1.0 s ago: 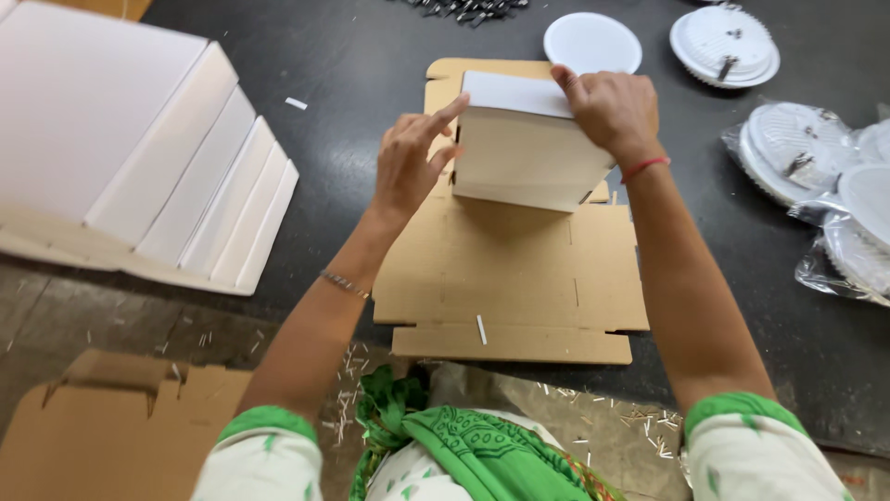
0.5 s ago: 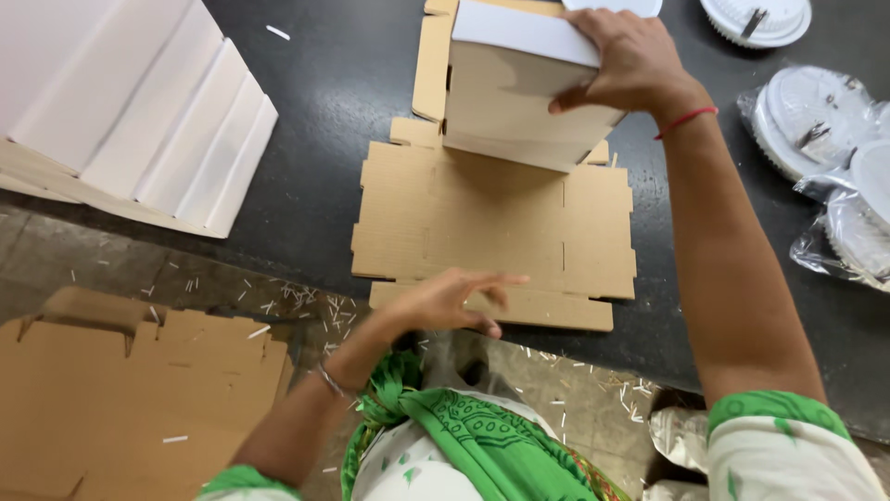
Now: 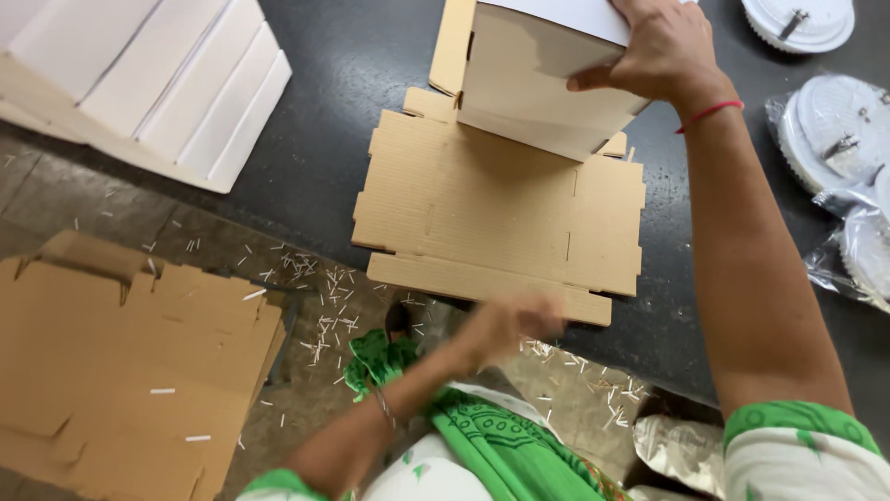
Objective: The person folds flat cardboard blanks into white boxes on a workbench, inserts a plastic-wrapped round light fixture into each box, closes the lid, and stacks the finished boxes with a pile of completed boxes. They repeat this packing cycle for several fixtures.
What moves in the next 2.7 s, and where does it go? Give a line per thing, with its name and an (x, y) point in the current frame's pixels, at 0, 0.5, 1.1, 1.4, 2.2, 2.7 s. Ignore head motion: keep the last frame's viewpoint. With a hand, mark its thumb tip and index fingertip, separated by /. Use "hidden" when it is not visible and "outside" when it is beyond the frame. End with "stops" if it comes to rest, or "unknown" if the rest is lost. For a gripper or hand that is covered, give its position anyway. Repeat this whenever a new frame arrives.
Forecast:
white cardboard box: (552, 75) (548, 65) (548, 67) (469, 2) outside outside
left hand: (546, 324)/(551, 313) (464, 87)/(461, 77) (524, 295)/(532, 287) (435, 288)/(442, 283) (131, 12)/outside (76, 7)/outside
right hand: (575, 88)/(604, 6) (572, 90)/(606, 3) (577, 97)/(604, 6) (515, 63)/outside outside outside

